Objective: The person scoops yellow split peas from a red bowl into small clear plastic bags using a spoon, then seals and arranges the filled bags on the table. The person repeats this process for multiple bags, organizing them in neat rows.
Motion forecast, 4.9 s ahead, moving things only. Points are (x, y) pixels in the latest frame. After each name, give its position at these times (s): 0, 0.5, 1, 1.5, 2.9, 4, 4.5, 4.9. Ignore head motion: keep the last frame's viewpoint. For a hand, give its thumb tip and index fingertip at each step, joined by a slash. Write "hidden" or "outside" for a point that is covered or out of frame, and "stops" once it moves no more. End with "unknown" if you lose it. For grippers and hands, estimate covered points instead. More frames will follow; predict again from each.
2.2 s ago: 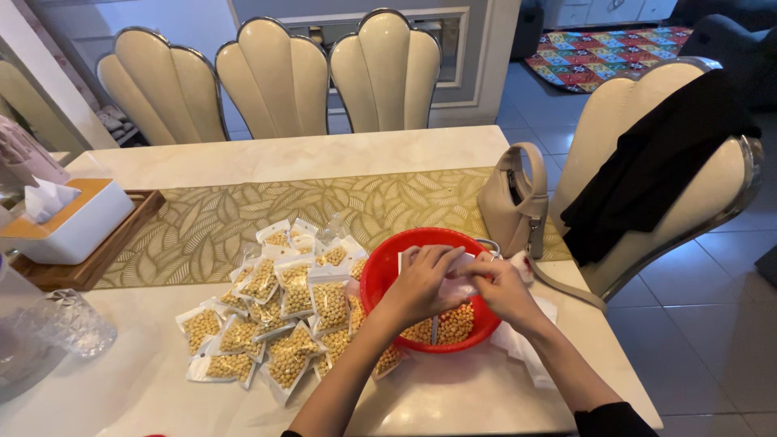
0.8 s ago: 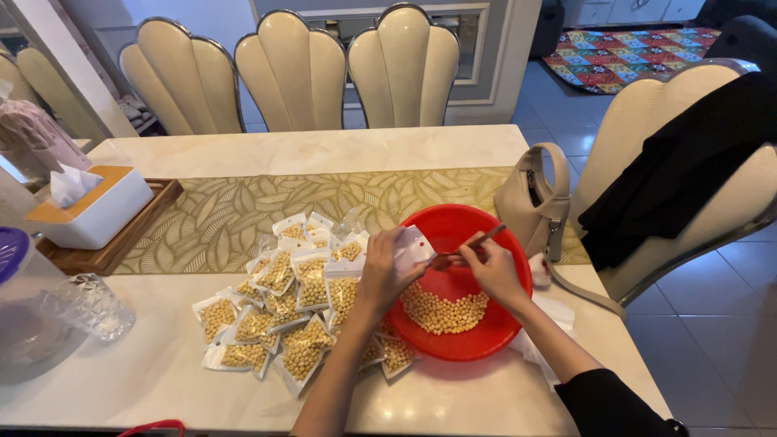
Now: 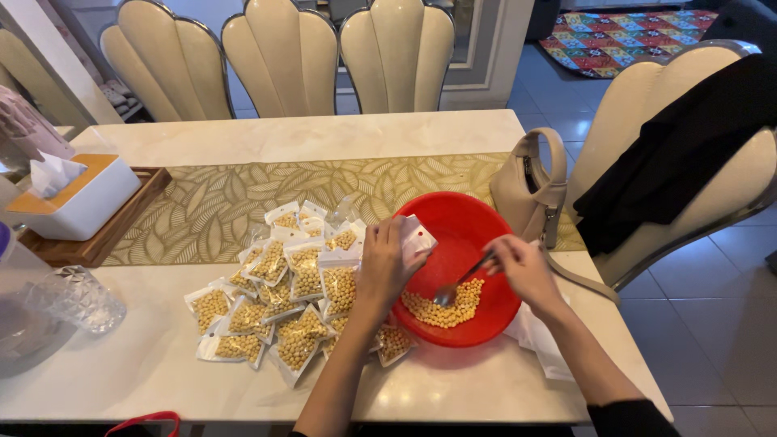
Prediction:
red plastic bowl: (450, 268) (454, 269) (455, 273) (463, 282) (458, 280) (457, 268) (468, 291) (468, 291)
metal spoon: (465, 279) (484, 309) (483, 301) (498, 258) (494, 290) (476, 305) (511, 262) (501, 250)
small clear plastic bag: (416, 238) (415, 241) (413, 249) (426, 260) (424, 249) (421, 233) (435, 249) (448, 255)
left hand: (423, 256)/(403, 218) (423, 258)/(404, 219) (425, 267)/(406, 229) (439, 284)/(428, 238) (438, 268)/(414, 228) (435, 253)/(407, 211) (443, 269)/(429, 227) (458, 280)/(450, 230)
right hand: (496, 243)/(486, 252) (523, 295)/(512, 300) (535, 291)/(523, 295) (559, 246)/(544, 251) (537, 259)/(526, 265) (528, 298)/(514, 302) (578, 259)/(563, 262) (562, 234)/(547, 239)

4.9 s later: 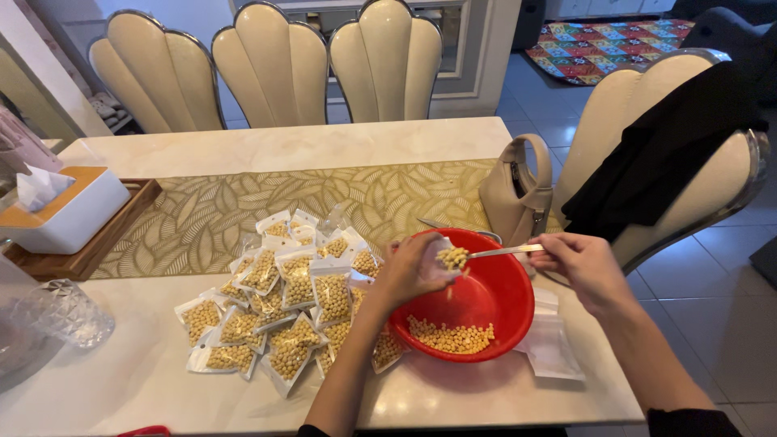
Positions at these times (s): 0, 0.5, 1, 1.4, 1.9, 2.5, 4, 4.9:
red plastic bowl: (459, 294) (459, 294) (459, 294) (455, 289) (452, 280) stops
metal spoon: (489, 254) (465, 256) (496, 265) (480, 293) (479, 316) (475, 297) (508, 275) (474, 307)
small clear plastic bag: (437, 260) (434, 258) (420, 259) (421, 248) (428, 244) (418, 253) (420, 252) (430, 249)
left hand: (448, 284)/(439, 235) (445, 278)/(433, 236) (437, 276)/(414, 237) (439, 267)/(416, 223) (440, 267)/(420, 218) (433, 269)/(418, 231) (427, 276)/(418, 230) (439, 271)/(423, 224)
right hand: (547, 237)/(533, 242) (487, 252)/(475, 252) (550, 253)/(534, 255) (522, 271)/(511, 273) (513, 303)/(501, 308) (527, 283)/(515, 288) (546, 254)/(536, 259) (521, 293)/(510, 297)

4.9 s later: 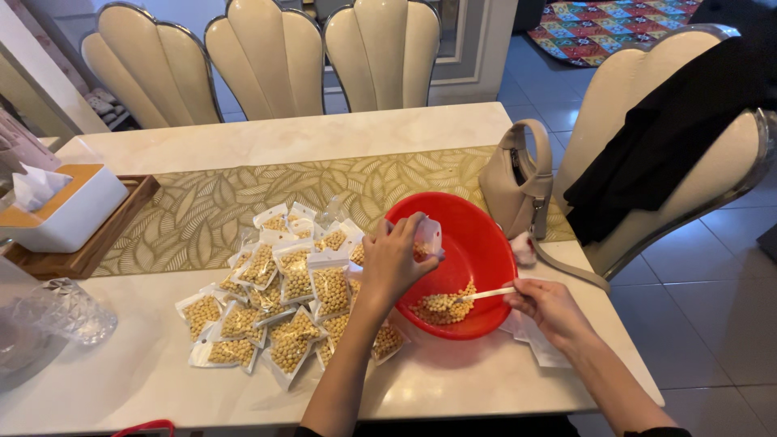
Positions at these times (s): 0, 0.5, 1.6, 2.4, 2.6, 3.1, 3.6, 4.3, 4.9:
red plastic bowl: (446, 266) (450, 270) (440, 266) (447, 268) (448, 273) (456, 279) (456, 279) (456, 279) (451, 270)
metal spoon: (474, 296) (493, 243) (505, 256) (479, 302) (481, 291) (482, 244) (437, 251) (488, 240) (480, 304)
small clear plastic bag: (426, 239) (419, 253) (420, 245) (429, 247) (419, 255) (421, 264) (423, 264) (417, 257) (429, 243)
left hand: (436, 261)/(419, 214) (431, 274)/(416, 232) (425, 268)/(417, 222) (436, 268)/(425, 222) (432, 276)/(416, 233) (432, 284)/(417, 244) (434, 283)/(420, 241) (433, 277)/(410, 236) (439, 269)/(421, 220)
right hand: (521, 281)/(509, 286) (551, 223)/(538, 231) (544, 238)/(534, 244) (522, 282)/(510, 290) (530, 270)/(518, 276) (533, 216)/(521, 227) (448, 230)/(446, 240) (522, 205)/(517, 213) (520, 281)/(510, 293)

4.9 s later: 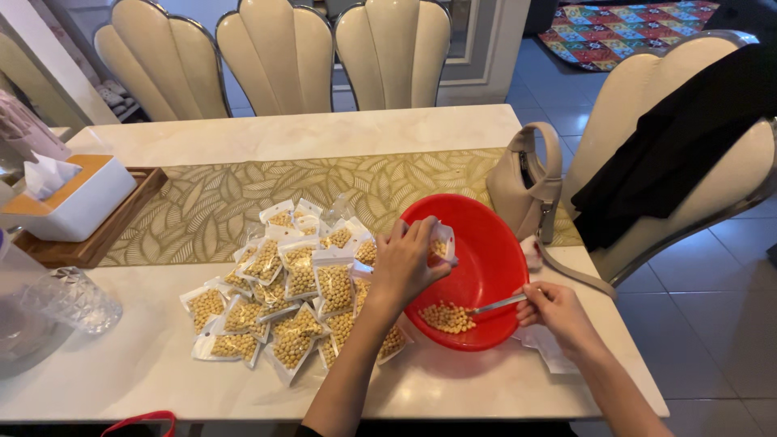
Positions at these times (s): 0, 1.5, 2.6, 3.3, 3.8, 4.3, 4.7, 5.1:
metal spoon: (488, 307) (448, 233) (450, 227) (497, 219) (463, 288) stops
small clear plastic bag: (441, 244) (438, 263) (430, 263) (423, 258) (437, 255) (439, 250) (441, 246) (443, 260)
left hand: (449, 270)/(433, 220) (422, 250)/(422, 247) (419, 250)/(412, 248) (406, 241)/(404, 243) (415, 229)/(409, 234) (422, 228)/(416, 227) (424, 230)/(424, 229) (433, 237)/(431, 236)
right hand: (529, 285)/(519, 298) (460, 215)/(459, 217) (471, 215)/(466, 215) (534, 193)/(530, 200) (464, 287)/(473, 282) (455, 268)/(457, 265) (461, 263)/(460, 266) (465, 249)/(466, 241)

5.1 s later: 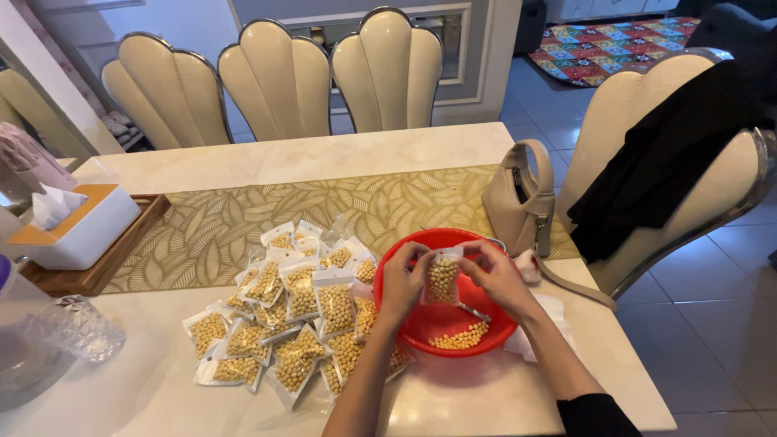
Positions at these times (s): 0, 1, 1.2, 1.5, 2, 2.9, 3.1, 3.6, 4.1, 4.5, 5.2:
small clear plastic bag: (442, 276) (447, 289) (451, 289) (460, 288) (452, 285) (450, 282) (445, 282) (419, 247) (369, 229) (357, 255) (379, 256)
left hand: (431, 253)/(429, 253) (443, 271)/(441, 264) (445, 271)/(436, 271) (440, 267)/(434, 268) (446, 268)/(443, 263) (434, 255)/(427, 261) (429, 254)/(424, 263) (407, 246)/(409, 241) (346, 252)/(341, 248) (319, 268)/(313, 266) (373, 261)/(371, 250)
right hand: (463, 264)/(463, 256) (451, 273)/(454, 271) (454, 270)/(456, 268) (461, 264)/(465, 265) (457, 265)/(457, 264) (464, 258)/(467, 264) (461, 258)/(463, 264) (422, 240)/(417, 232) (374, 222)/(376, 217) (352, 248)/(347, 245) (384, 232)/(385, 238)

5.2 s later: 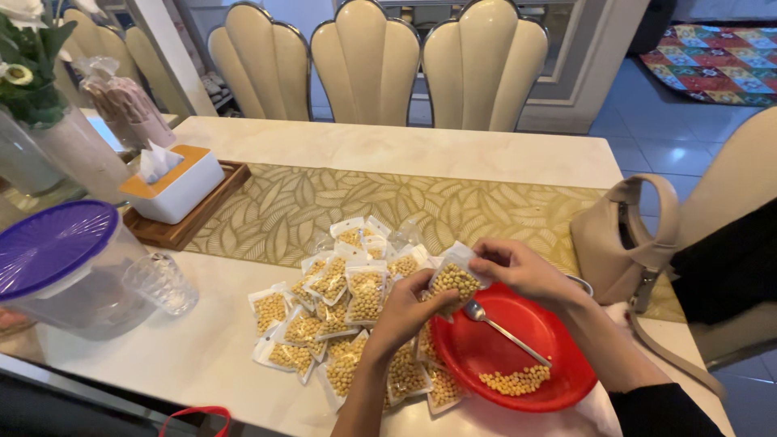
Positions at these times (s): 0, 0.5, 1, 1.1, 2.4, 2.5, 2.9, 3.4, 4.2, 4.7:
red plastic bowl: (516, 344) (517, 338) (525, 324) (527, 298) (522, 207) stops
small clear plastic bag: (453, 280) (453, 263) (453, 263) (453, 263) (453, 263) (453, 263) (453, 263) (460, 252) (518, 308) (524, 300)
small clear bag of peas: hidden hidden (438, 284) (438, 284) (438, 284) (438, 284) (438, 284) (438, 284) (464, 301) (490, 300)
left hand: (454, 295)/(451, 280) (427, 315)/(405, 294) (439, 320)/(436, 304) (454, 309)/(445, 290) (525, 291)/(520, 263) (532, 299)/(531, 285) (516, 316)/(514, 300) (453, 326)/(448, 306) (463, 313)/(458, 269) (485, 326)/(484, 272)
right hand: (472, 266)/(470, 271) (537, 426)/(533, 400) (560, 421)/(543, 401) (562, 384)/(547, 365) (566, 292)/(558, 273) (560, 310)/(549, 294) (516, 294)/(510, 275) (464, 264)/(462, 248) (513, 334)/(508, 305) (520, 322)/(523, 282)

